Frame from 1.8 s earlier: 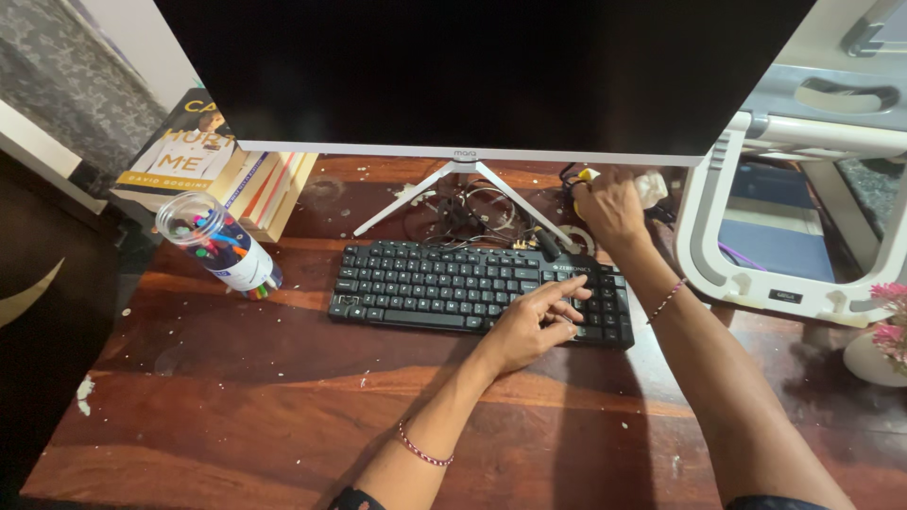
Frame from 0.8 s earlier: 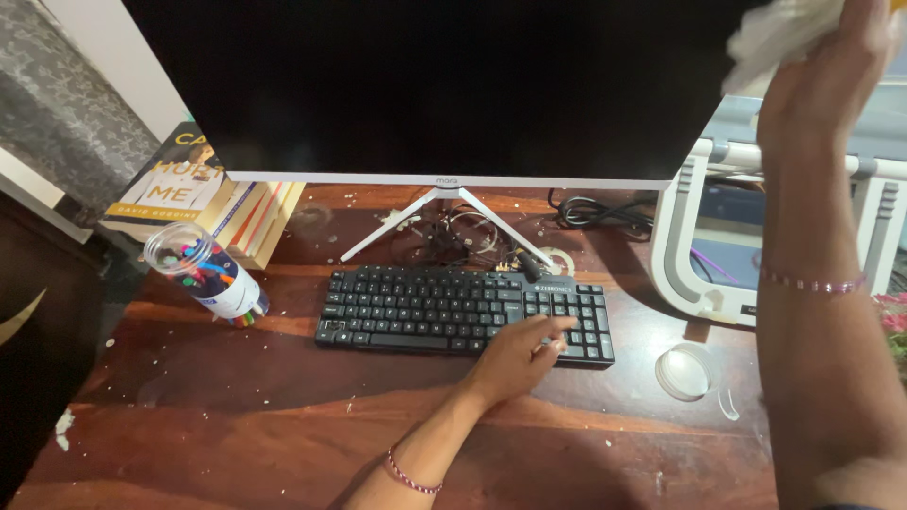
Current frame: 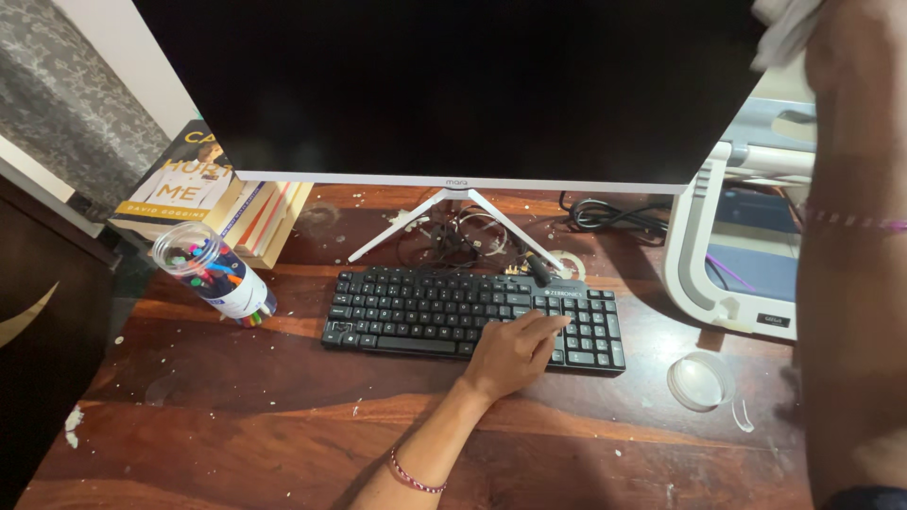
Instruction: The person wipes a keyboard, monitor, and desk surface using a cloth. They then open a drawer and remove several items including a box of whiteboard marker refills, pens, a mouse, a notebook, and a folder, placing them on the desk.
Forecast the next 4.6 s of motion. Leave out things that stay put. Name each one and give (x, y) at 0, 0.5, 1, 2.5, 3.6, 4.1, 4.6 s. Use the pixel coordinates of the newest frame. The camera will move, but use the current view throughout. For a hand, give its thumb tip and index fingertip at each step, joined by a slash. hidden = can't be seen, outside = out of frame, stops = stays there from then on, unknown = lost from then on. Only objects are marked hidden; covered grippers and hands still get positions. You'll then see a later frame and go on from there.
white cloth with yellow trim: (787, 25) (720, 122) (648, 140) outside outside outside (218, 152)
right hand: outside/(817, 3) (711, 112)/(714, 112) (616, 156)/(637, 142) outside outside outside (245, 155)/(180, 136)

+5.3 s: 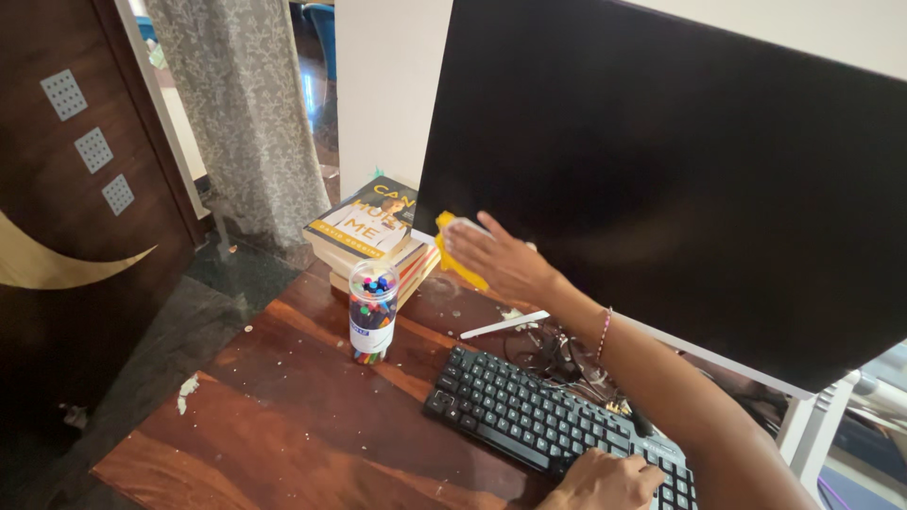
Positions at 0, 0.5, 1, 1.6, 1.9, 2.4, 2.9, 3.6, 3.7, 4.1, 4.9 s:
white cloth with yellow trim: (462, 249) (723, 120) (684, 207) (659, 315) outside (750, 152) outside outside outside (901, 355) outside
left hand: (648, 495)/(640, 485) (649, 495)/(644, 490) (644, 493)/(644, 488) (649, 489)/(648, 488) (647, 490)/(649, 484) (651, 492)/(660, 481) (651, 490)/(658, 485) (653, 488)/(658, 483) (653, 487)/(659, 482) (653, 486)/(660, 483) (647, 479)/(643, 478)
right hand: (481, 264)/(449, 231) (681, 176)/(705, 114) (704, 258)/(688, 202) (695, 330)/(653, 294) outside (729, 192)/(766, 126) outside outside outside (888, 330)/(897, 325) outside

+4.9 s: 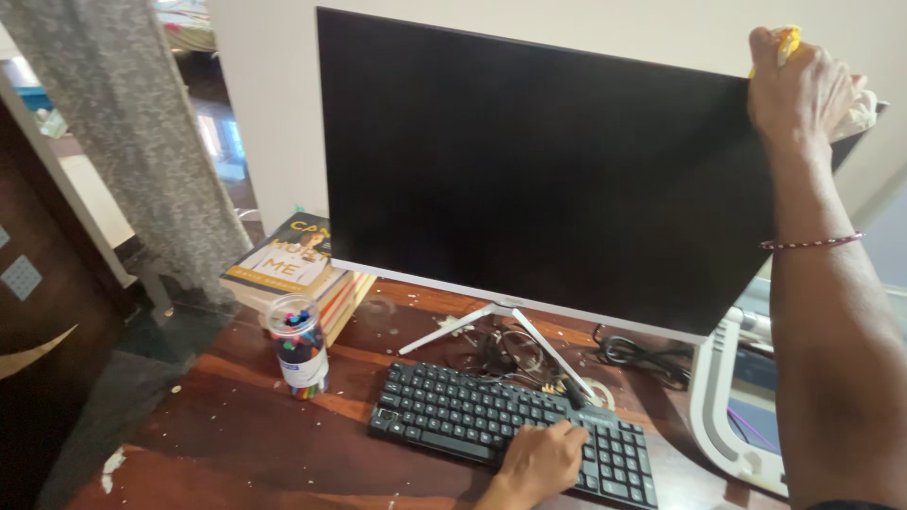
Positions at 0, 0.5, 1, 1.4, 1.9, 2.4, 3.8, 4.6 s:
white cloth with yellow trim: (825, 88) (546, 55) (373, 39) (346, 164) (451, 146) (471, 280) (767, 152) (582, 111)
left hand: (578, 447)/(575, 447) (586, 449)/(575, 443) (587, 441)/(581, 434) (580, 445)/(570, 437) (548, 423)/(544, 417) (548, 425)/(542, 416) (524, 404)/(518, 407) (525, 407)/(519, 402)
right hand: (762, 53)/(764, 60) outside/(491, 28) (328, 58)/(291, 22) (331, 202)/(294, 182) (433, 191)/(413, 157) (465, 319)/(435, 281) (667, 179)/(743, 135) (514, 159)/(539, 101)

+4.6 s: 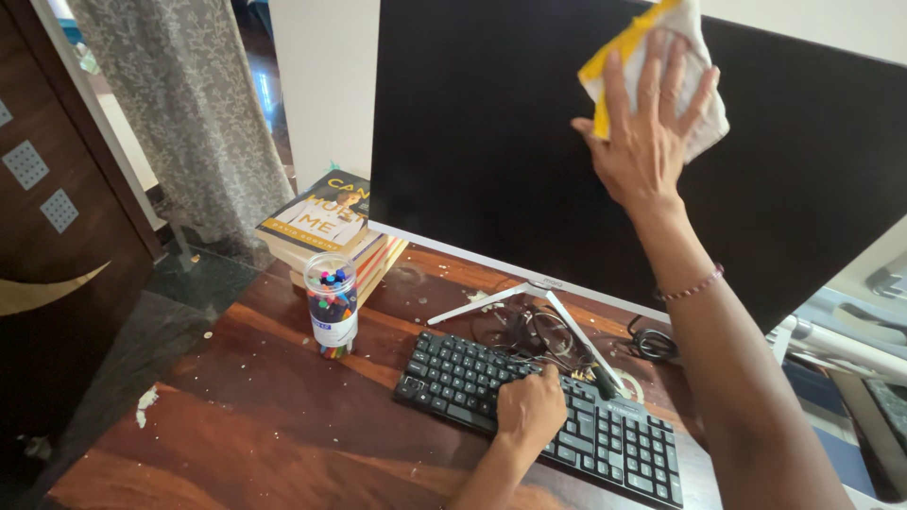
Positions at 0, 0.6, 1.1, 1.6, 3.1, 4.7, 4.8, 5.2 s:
white cloth with yellow trim: (658, 78) (400, 201) hidden hidden (685, 302) hidden hidden hidden
right hand: (575, 127)/(611, 65) (402, 243)/(371, 212) unknown

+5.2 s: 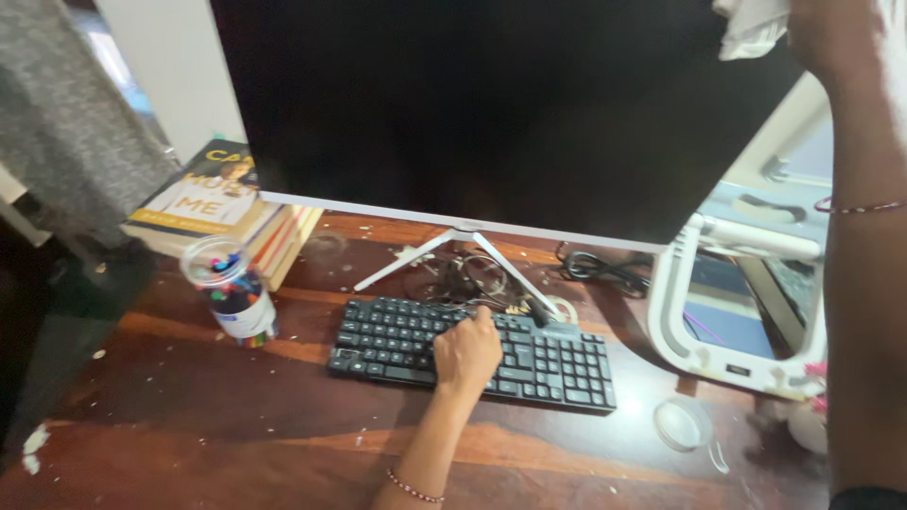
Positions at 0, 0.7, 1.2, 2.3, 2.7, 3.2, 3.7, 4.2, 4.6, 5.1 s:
white cloth with yellow trim: hidden (708, 303) (676, 459) (622, 456) (608, 451) (633, 469) stops
clear jar of colored pens: (235, 295) (235, 295) (235, 295) (256, 298) (523, 363) (597, 412) (593, 413) (593, 413) (586, 417) (595, 415)
round translucent jar lid: (682, 422) (682, 422) (682, 422) (682, 422) (682, 422) (691, 418) (657, 390) (617, 396) (612, 398) (612, 387)
left hand: (488, 324)/(482, 324) (495, 323)/(486, 322) (496, 335)/(491, 332) (301, 306)/(217, 289) (562, 402)/(516, 347) (625, 452)/(579, 378) (605, 449)/(569, 378) (601, 454)/(573, 377) (596, 452)/(573, 384) (604, 451)/(581, 391)

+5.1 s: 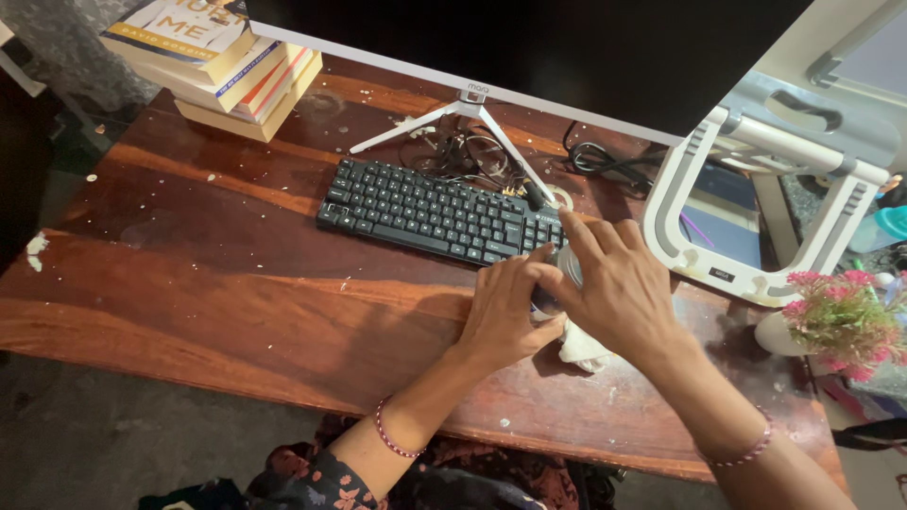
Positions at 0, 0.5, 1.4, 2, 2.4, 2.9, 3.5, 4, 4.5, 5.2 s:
white cloth with yellow trim: (584, 348) (584, 348) (584, 348) (584, 348) (584, 348) (584, 348) (557, 317) (551, 315) (557, 305) (591, 314)
clear jar of colored pens: (558, 283) (565, 285) (560, 287) (567, 288) (558, 279) (548, 266) (259, 130) (262, 109) (290, 129) (290, 129)
round translucent jar lid: (581, 265) (594, 268) (596, 270) (598, 276) (586, 259) (568, 246) (242, 100) (248, 68) (271, 84) hidden
left hand: (562, 319)/(549, 257) (562, 325)/(550, 248) (560, 326)/(550, 249) (566, 327)/(552, 250) (560, 320)/(540, 242) (553, 304)/(523, 228) (312, 156)/(228, 116) (307, 144)/(225, 94) (370, 250)/(327, 196) (594, 359)/(607, 338)
right hand: (536, 278)/(566, 208) (578, 300)/(573, 234) (573, 296)/(587, 235) (597, 274)/(602, 231) (558, 304)/(575, 218) (576, 300)/(618, 242) (550, 346)/(565, 318) (545, 345)/(561, 314) (556, 338)/(570, 307) (683, 388)/(694, 374)

